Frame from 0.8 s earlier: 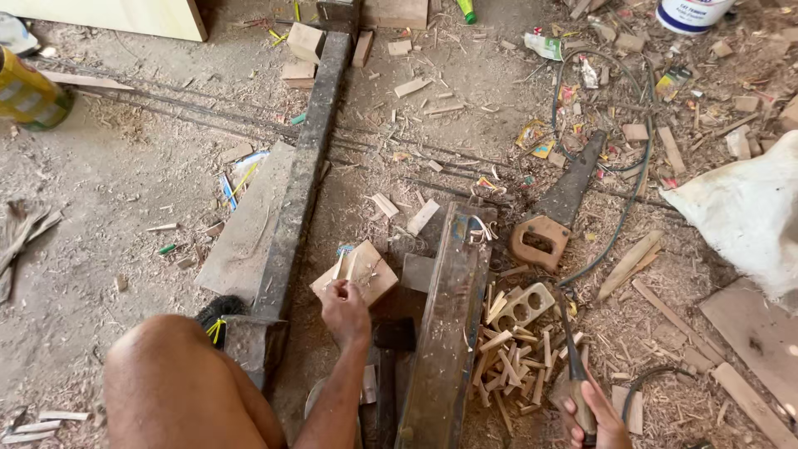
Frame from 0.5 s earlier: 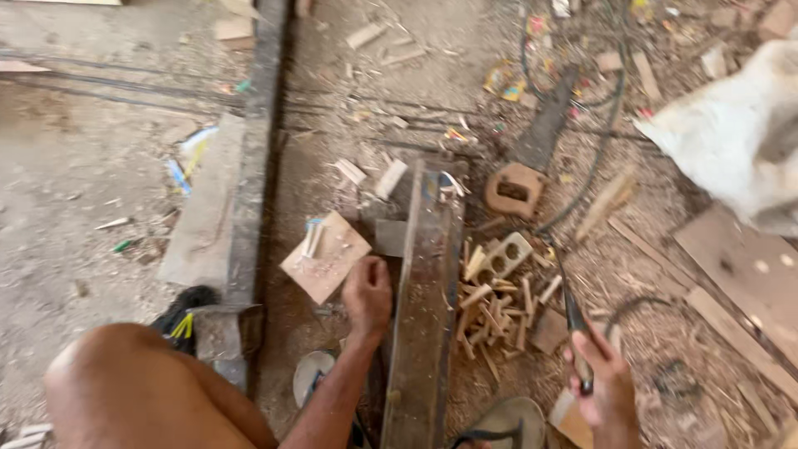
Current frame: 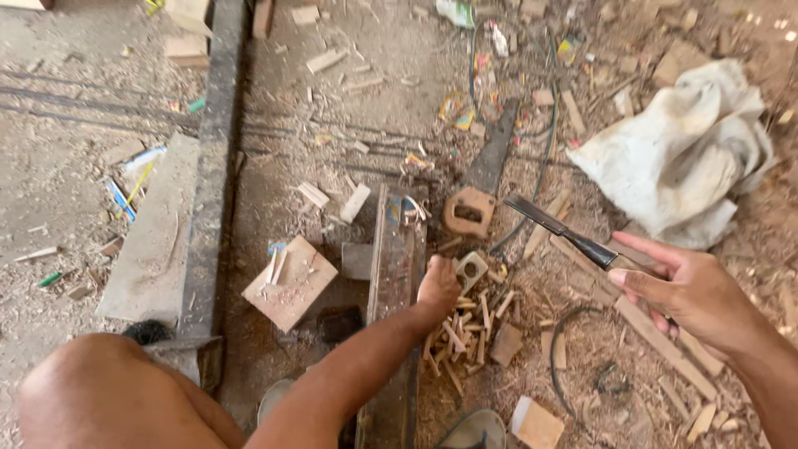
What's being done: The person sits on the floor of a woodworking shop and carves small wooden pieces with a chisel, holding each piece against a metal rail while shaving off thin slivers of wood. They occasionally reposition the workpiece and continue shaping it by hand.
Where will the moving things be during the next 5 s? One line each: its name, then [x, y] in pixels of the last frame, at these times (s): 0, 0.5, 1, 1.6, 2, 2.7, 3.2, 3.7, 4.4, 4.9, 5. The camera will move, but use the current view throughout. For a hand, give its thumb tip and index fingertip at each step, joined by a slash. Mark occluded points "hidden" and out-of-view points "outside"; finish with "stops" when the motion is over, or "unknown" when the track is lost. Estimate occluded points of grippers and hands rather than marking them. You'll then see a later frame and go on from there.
chisel with dark handle: [594, 252] [546, 257] [453, 307] [448, 308] [426, 305] [417, 310] [419, 300] [420, 296] [437, 292] [421, 289] [420, 290]
small wooden stick: hidden [443, 253] [404, 254] [399, 234] [404, 236] [406, 236] [408, 233] [406, 233] [406, 230] [405, 240] [404, 240]
left hand: [446, 290]/[443, 277] [438, 244]/[441, 243] [398, 247]/[396, 240] [400, 242]/[397, 239] [403, 255]/[401, 256] [397, 256]/[397, 257] [396, 254]/[397, 259] [399, 255]/[397, 256] [406, 251]/[404, 245] [405, 255]/[402, 254] [404, 256]/[401, 255]
right hand: [613, 278]/[619, 240] [553, 281]/[545, 271] [451, 329]/[449, 321] [439, 333]/[449, 319] [418, 328]/[437, 306] [415, 336]/[432, 313] [418, 319]/[431, 297] [422, 319]/[433, 301] [438, 310]/[443, 292] [419, 311]/[433, 289] [418, 319]/[432, 298]

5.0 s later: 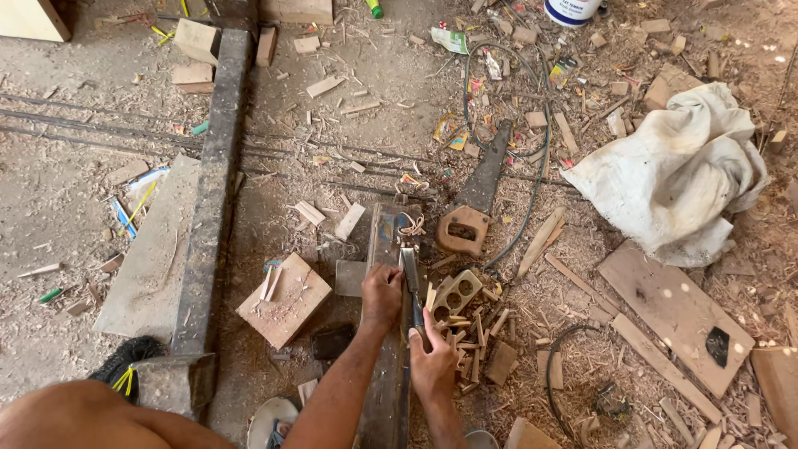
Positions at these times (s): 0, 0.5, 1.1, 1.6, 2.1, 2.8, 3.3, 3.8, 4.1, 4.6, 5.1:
right hand: [414, 338]/[429, 316] [414, 349]/[431, 327] [419, 322]/[434, 300] [424, 324]/[431, 305] [413, 325]/[429, 303] [414, 341]/[430, 317] [418, 338]/[432, 318] [418, 330]/[433, 309] [429, 322]/[440, 301] [416, 330]/[431, 307] [417, 344]/[432, 321]

